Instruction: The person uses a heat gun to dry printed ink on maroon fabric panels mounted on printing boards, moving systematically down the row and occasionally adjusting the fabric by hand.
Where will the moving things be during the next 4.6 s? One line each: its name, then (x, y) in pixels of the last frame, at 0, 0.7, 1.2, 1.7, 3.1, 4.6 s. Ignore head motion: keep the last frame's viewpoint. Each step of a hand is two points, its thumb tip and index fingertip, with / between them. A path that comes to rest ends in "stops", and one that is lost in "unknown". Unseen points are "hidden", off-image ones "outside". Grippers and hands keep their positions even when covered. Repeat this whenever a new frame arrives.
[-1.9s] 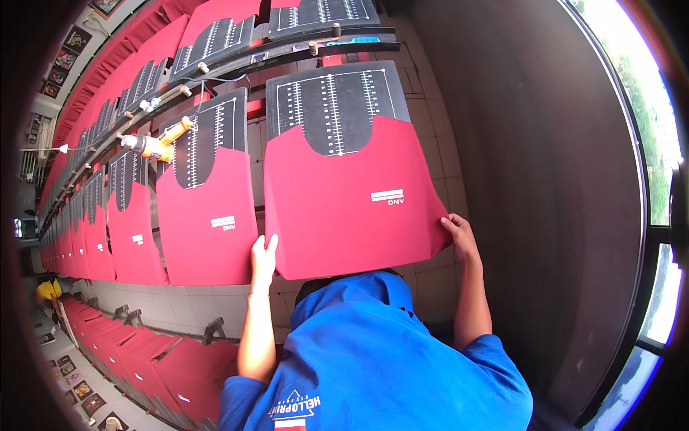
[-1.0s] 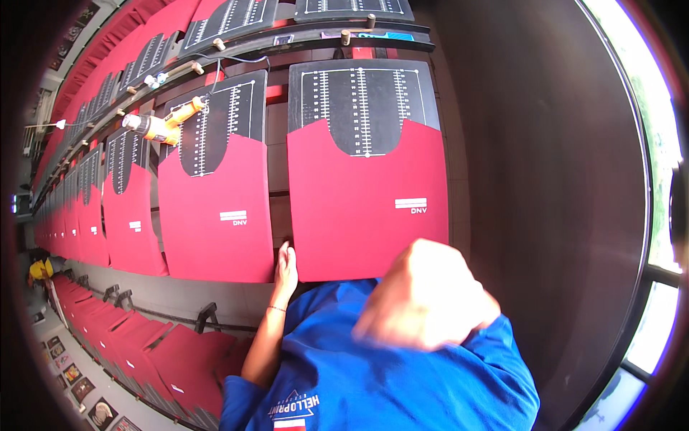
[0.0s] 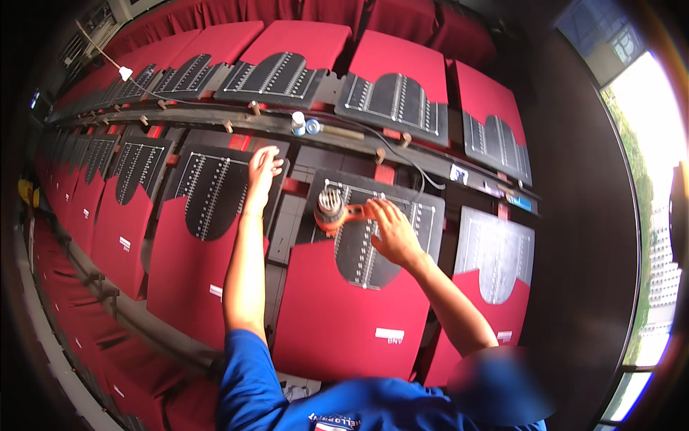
orange heat gun: (339, 212) (494, 218) (593, 269) (608, 342) (543, 352) (537, 346)
black power cord: (366, 129) (360, 136) (332, 63) (310, 339) (272, 396) (275, 360)
left hand: (271, 150)/(275, 148) (301, 98)/(296, 117) (267, 24)/(266, 21) unknown
right hand: (377, 234)/(373, 201) (476, 256)/(497, 239) (574, 292)/(602, 279) (580, 350)/(593, 342) (529, 371)/(527, 362) (524, 368)/(522, 362)

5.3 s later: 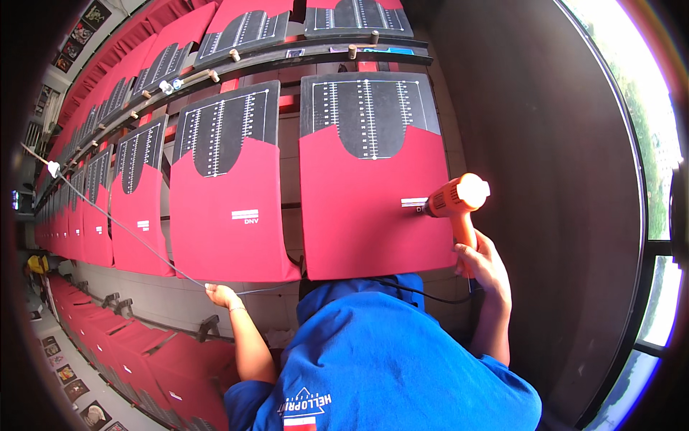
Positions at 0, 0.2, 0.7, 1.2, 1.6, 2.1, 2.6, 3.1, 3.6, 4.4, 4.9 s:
orange heat gun: (459, 200) (448, 203) (245, 207) (227, 217) (228, 210) (221, 206) (159, 210) (115, 217) stops
black power cord: (185, 275) (184, 282) (172, 275) (128, 242) (134, 236) (131, 262) (119, 276) (111, 257) (99, 235) (98, 234) (95, 243)
left hand: (204, 283)/(210, 283) (203, 290)/(208, 289) (199, 288)/(201, 288) (142, 253)/(135, 255) (146, 251)/(144, 251) (141, 276)/(145, 278) (132, 291)/(138, 294) (121, 275)/(117, 275) (104, 247)/(104, 249) (105, 249)/(104, 249) (103, 256)/(103, 255)
right hand: (457, 245)/(457, 240) (442, 250)/(443, 244) (245, 255)/(256, 245) (227, 260)/(237, 255) (229, 254)/(238, 252) (221, 250)/(232, 242) (157, 247)/(167, 241) (113, 246)/(121, 241) stops

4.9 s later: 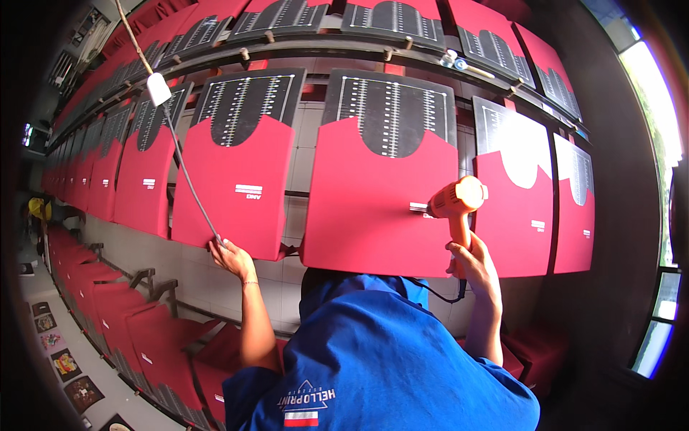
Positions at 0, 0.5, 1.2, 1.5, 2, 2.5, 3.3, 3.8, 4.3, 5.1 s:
orange heat gun: (458, 201) (256, 179) (214, 170) (217, 171) (239, 173) (219, 177) (118, 168) (121, 169) (123, 171) (125, 177)
black power cord: (205, 213) (153, 219) (157, 206) (153, 205) (152, 205) (142, 212) (109, 193) stops
left hand: (224, 239)/(216, 236) (159, 238)/(154, 236) (153, 228)/(149, 223) (154, 228)/(150, 223) (154, 228)/(149, 222) (143, 228)/(138, 226) (103, 208)/(104, 207) stops
right hand: (452, 243)/(452, 241) (259, 222)/(268, 218) (209, 209)/(222, 205) (212, 210)/(223, 207) (234, 215)/(245, 210) (212, 216)/(226, 212) (112, 194)/(120, 191) (113, 198)/(123, 193) (117, 198)/(125, 197) (118, 204)/(126, 204)

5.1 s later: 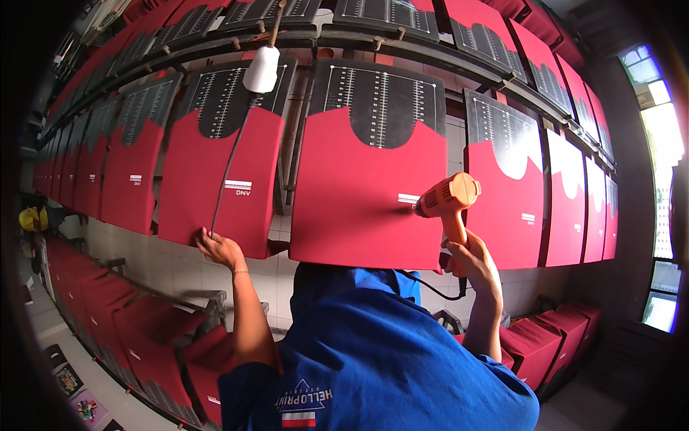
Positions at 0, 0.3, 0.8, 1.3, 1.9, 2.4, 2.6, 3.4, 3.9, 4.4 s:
orange heat gun: (449, 199) (395, 187) (207, 166) (207, 165) (228, 166) (225, 179) (222, 179) (108, 166) stops
black power cord: (216, 210) (171, 218) (127, 197) (143, 196) (137, 192) (140, 199) (127, 199) (90, 191) stops
left hand: (210, 233)/(202, 229) (173, 241)/(169, 239) (127, 217)/(124, 215) (131, 215)/(129, 212) (131, 214)/(129, 212) (131, 216)/(128, 212) (123, 221)/(121, 219) (88, 207)/(87, 206) stops
right hand: (451, 243)/(448, 240) (395, 234)/(397, 226) (203, 208)/(217, 205) (199, 210)/(212, 206) (220, 212)/(231, 210) (217, 226)/(227, 224) (213, 224)/(223, 221) (101, 193)/(110, 191) stops

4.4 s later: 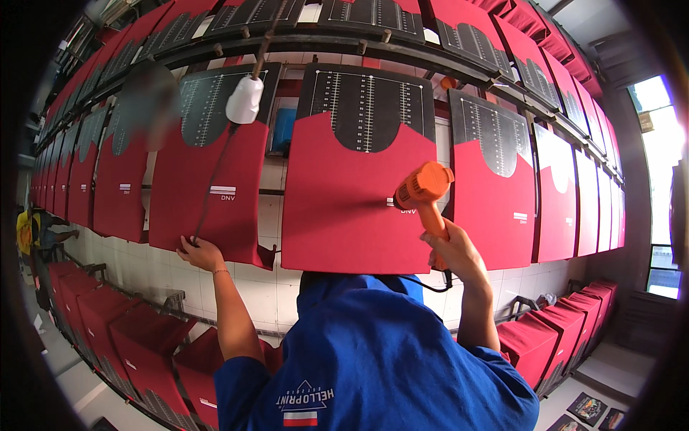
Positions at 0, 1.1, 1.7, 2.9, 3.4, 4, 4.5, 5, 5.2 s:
orange heat gun: (424, 190) (401, 196) (191, 170) (206, 172) (214, 185) (152, 176) (99, 175) stops
black power cord: (203, 213) (168, 216) (126, 205) (131, 205) (132, 209) (80, 210) (86, 198) (92, 198) (92, 199)
left hand: (190, 238)/(182, 237) (161, 237)/(155, 234) (119, 225)/(117, 224) (119, 224)/(115, 223) (121, 225)/(116, 222) (81, 225)/(78, 224) (82, 214)/(79, 213) stops
right hand: (426, 236)/(427, 231) (396, 241)/(399, 240) (185, 212)/(201, 210) (198, 217)/(208, 216) (203, 230)/(216, 228) (143, 214)/(154, 208) (92, 202)/(101, 199) stops

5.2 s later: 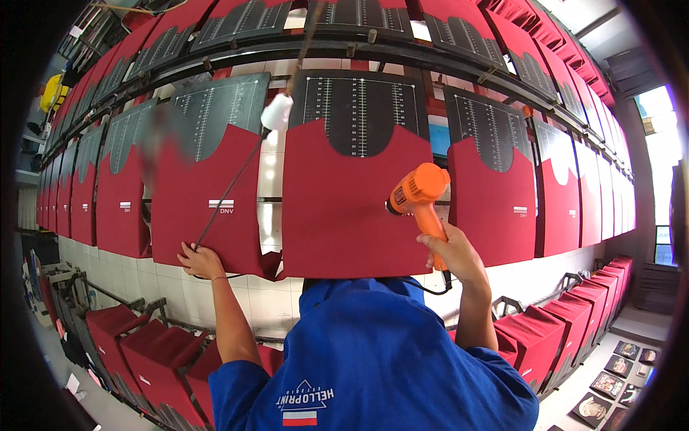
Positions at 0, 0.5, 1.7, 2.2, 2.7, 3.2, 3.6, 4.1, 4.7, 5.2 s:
orange heat gun: (421, 192) (445, 197) (187, 185) (183, 189) (200, 187) (208, 197) (157, 191) (95, 192) (96, 194) (100, 194)
black power cord: (211, 221) (204, 217) (145, 217) (143, 218) (145, 219) (143, 224) (82, 214) (91, 217) stops
left hand: (192, 244)/(182, 242) (193, 244)/(182, 241) (128, 237)/(124, 236) (129, 238)/(127, 235) (129, 237)/(127, 235) (125, 240)/(125, 237) (78, 231)/(74, 229) (84, 234)/(82, 231) stops
right hand: (423, 238)/(422, 233) (439, 240)/(439, 239) (185, 225)/(198, 220) (180, 230)/(194, 222) (198, 229)/(211, 223) (205, 241)/(216, 236) (153, 229)/(164, 224) (92, 219)/(100, 215) (93, 220)/(101, 215) (97, 223)/(104, 218)

